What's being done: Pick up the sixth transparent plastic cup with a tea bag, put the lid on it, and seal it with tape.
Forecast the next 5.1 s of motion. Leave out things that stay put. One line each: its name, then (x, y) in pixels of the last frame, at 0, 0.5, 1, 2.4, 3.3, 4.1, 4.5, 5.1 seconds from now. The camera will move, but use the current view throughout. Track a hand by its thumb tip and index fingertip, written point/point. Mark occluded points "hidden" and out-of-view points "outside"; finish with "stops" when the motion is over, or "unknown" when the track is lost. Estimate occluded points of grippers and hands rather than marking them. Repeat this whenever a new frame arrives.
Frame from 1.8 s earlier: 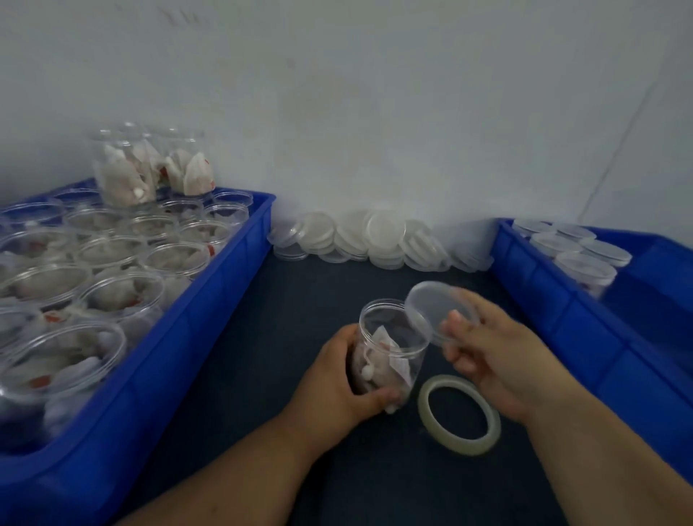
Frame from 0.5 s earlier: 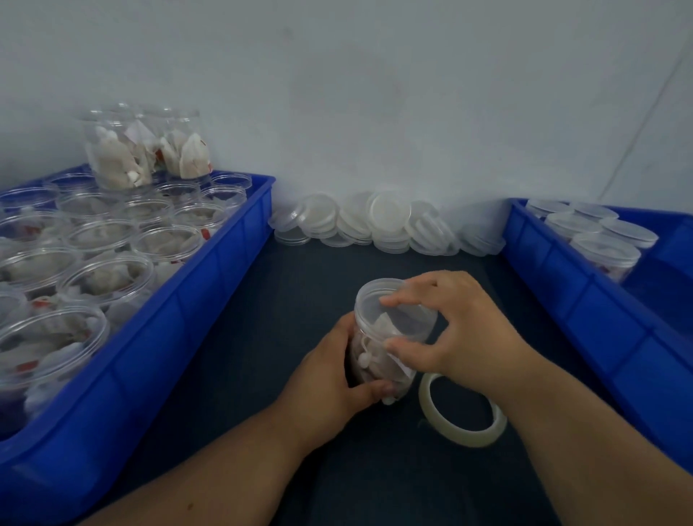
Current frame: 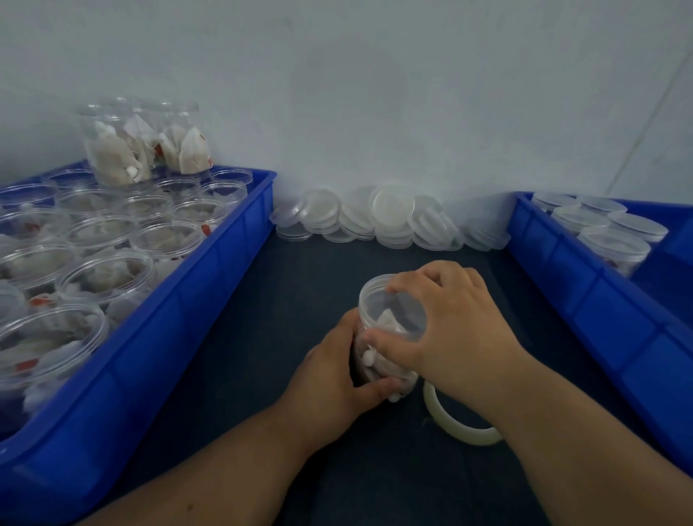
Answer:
clear plastic cup with tea bags: (388, 349) (392, 349) (387, 349) (385, 347) (392, 348) (392, 349) (388, 327) (443, 397)
translucent round plastic lid: (396, 305) (400, 306) (396, 307) (396, 307) (399, 309) (403, 309) (390, 278) (430, 341)
roll of clear tape: (466, 406) (466, 406) (466, 406) (466, 406) (466, 406) (466, 406) (471, 409) (505, 371)
left hand: (404, 385)/(386, 317) (399, 387)/(381, 310) (400, 383)/(385, 316) (405, 386)/(386, 321) (408, 388)/(384, 311) (412, 390)/(388, 327) (404, 372)/(359, 292) (496, 447)/(452, 302)
right hand: (365, 339)/(380, 283) (406, 346)/(376, 308) (368, 338)/(356, 271) (352, 334)/(369, 285) (389, 346)/(427, 234) (385, 306)/(462, 259) (441, 432)/(454, 428) (499, 424)/(500, 420)

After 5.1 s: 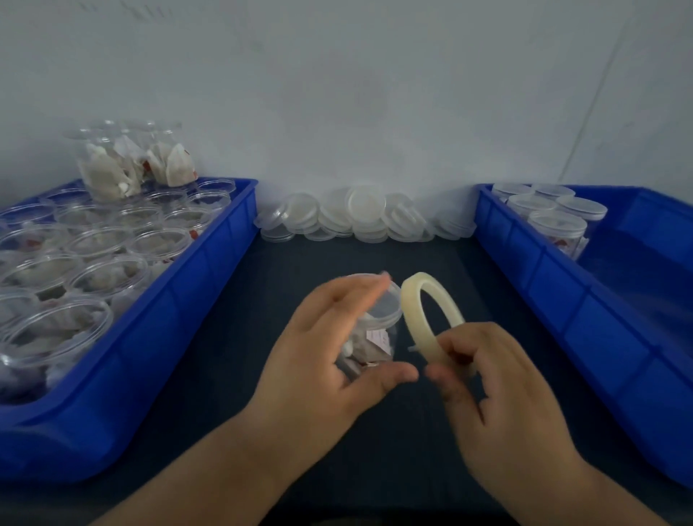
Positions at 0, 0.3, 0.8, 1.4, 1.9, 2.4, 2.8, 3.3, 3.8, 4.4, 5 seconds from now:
clear plastic cup with tea bags: (371, 335) (371, 335) (371, 335) (360, 332) (360, 326) (354, 370) (351, 386) (353, 396) (363, 420) (367, 425) (371, 440)
translucent round plastic lid: (368, 300) (368, 300) (368, 300) (364, 297) (355, 276) (353, 296) (350, 304) (351, 311) (365, 322) (363, 319) (373, 335)
roll of clear tape: (436, 323) (430, 344) (451, 372) (455, 340) (464, 274) (446, 274) (447, 278) (448, 274) (477, 319) (489, 321) (488, 335)
left hand: (415, 370)/(384, 268) (400, 363)/(398, 329) (404, 388)/(401, 384) (382, 363)/(352, 287) (389, 322)/(327, 240) (418, 356)/(352, 278) (401, 340)/(343, 276) (387, 334)/(350, 281) (371, 347)/(349, 293) (332, 321)/(353, 296) (365, 378)/(358, 302)
right hand: (422, 357)/(428, 358) (409, 379)/(409, 371) (404, 401)/(400, 312) (425, 365)/(415, 370) (426, 308)/(420, 306) (406, 317)/(396, 316) (402, 324)/(403, 330) (399, 327)/(404, 339) (428, 355)/(403, 286) (452, 317)/(448, 245) (441, 334)/(419, 257)

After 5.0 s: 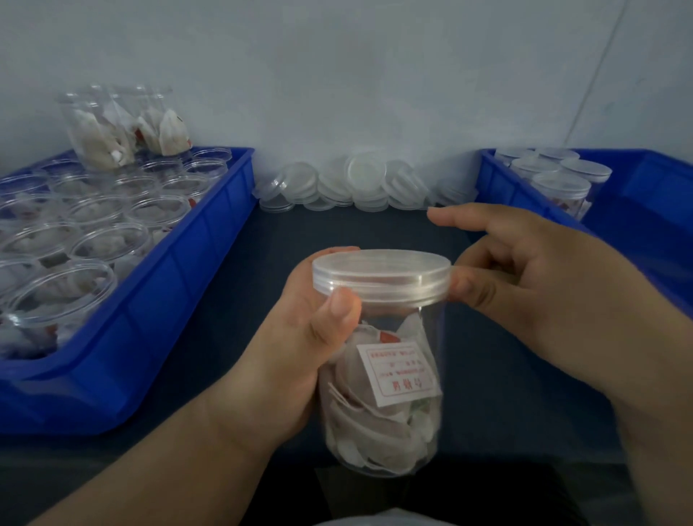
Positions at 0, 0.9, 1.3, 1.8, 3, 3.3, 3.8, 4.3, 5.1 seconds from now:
clear plastic cup with tea bags: (382, 367) (371, 362) (381, 366) (389, 337) (375, 377) (378, 357) (354, 371) (365, 371) (361, 369)
translucent round plastic lid: (382, 272) (363, 274) (376, 270) (393, 259) (376, 285) (378, 281) (357, 286) (368, 280) (356, 282)
roll of clear tape: (493, 282) (477, 277) (490, 277) (499, 276) (491, 291) (484, 296) (460, 306) (474, 294) (468, 306)
left hand: (376, 307)/(363, 256) (374, 296)/(344, 252) (369, 292)/(371, 256) (369, 302)/(377, 243) (348, 312)/(390, 276) (380, 321)/(393, 261) (351, 299)/(349, 268) (345, 302)/(368, 279) (363, 300)/(366, 267)
right hand: (448, 274)/(425, 203) (463, 265)/(446, 187) (456, 275)/(433, 194) (451, 276)/(437, 194) (438, 300)/(413, 212) (433, 305)/(413, 211) (473, 297)/(425, 220) (432, 291)/(408, 223) (474, 272)/(428, 215)

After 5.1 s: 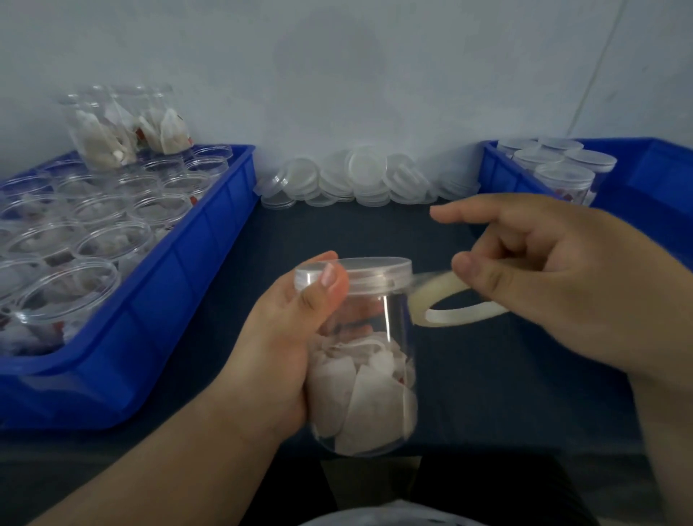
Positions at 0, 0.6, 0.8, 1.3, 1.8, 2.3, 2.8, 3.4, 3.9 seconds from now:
clear plastic cup with tea bags: (361, 360) (373, 366) (374, 348) (358, 348) (368, 352) (360, 358) (361, 353) (373, 327) (353, 305)
translucent round plastic lid: (354, 274) (363, 271) (365, 261) (352, 270) (364, 279) (358, 285) (355, 290) (360, 256) (329, 229)
roll of clear tape: (466, 296) (474, 269) (468, 267) (454, 282) (461, 293) (457, 298) (437, 284) (526, 214) (459, 311)
left hand: (359, 290)/(366, 260) (336, 283)/(382, 264) (330, 273)/(362, 254) (372, 293)/(346, 249) (402, 333)/(338, 226) (393, 322)/(341, 227) (412, 326)/(363, 256) (428, 312)/(378, 254) (305, 199)/(333, 226)
right hand: (471, 261)/(426, 206) (417, 254)/(407, 208) (421, 248)/(415, 210) (426, 288)/(402, 241) (424, 296)/(416, 287) (416, 316)/(399, 318) (399, 312)/(390, 317) (507, 202)/(516, 241) (413, 341)/(413, 279)

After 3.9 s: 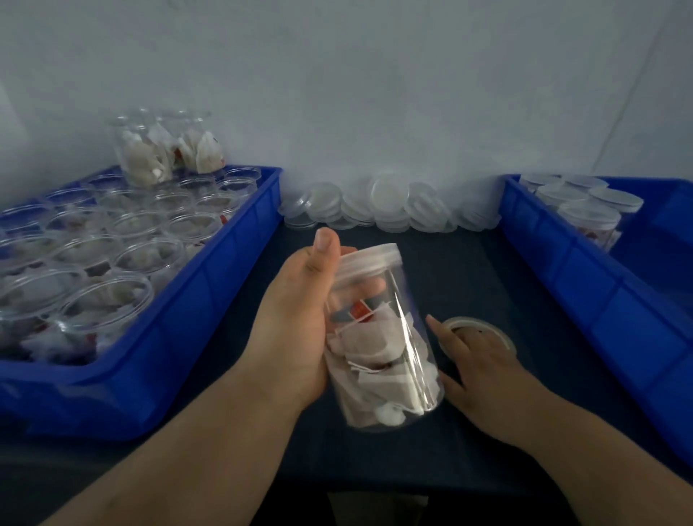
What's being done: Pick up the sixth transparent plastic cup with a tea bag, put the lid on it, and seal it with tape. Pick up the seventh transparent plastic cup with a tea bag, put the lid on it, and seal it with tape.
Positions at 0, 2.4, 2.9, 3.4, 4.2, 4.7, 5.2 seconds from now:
clear plastic cup with tea bags: (379, 339) hidden (629, 241) stops
translucent round plastic lid: (360, 264) hidden (641, 214) stops
clear plastic cup with tea bags: (201, 144) (201, 144) (201, 144) (201, 144) hidden hidden (380, 295)

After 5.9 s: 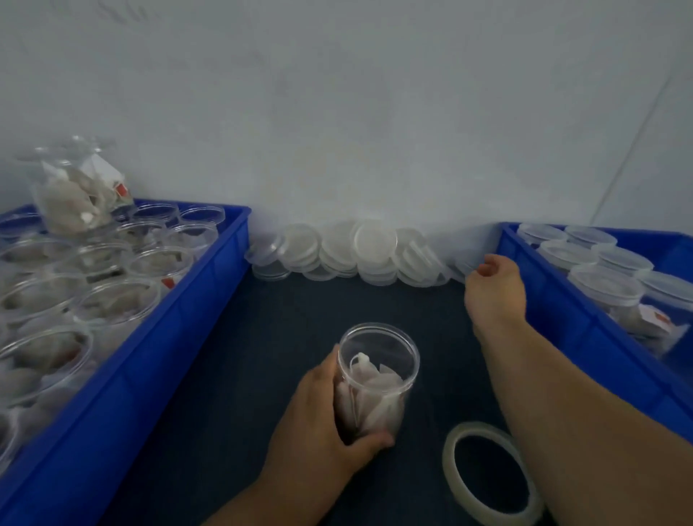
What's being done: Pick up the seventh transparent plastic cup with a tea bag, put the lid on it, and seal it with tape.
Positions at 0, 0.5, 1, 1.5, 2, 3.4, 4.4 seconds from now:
clear plastic cup with tea bags: (374, 385) (377, 384) (380, 383) (397, 420) (396, 426) (396, 414) (394, 423)
translucent round plastic lid: (472, 264) (466, 270) (471, 209) (405, 357) (405, 370) (403, 370) (398, 378)
right hand: (474, 275)/(485, 253) (443, 278)/(446, 276) (508, 216)/(517, 176) (436, 352)/(419, 351) (393, 428)/(387, 368) (391, 416)/(466, 323) (369, 429)/(380, 338)

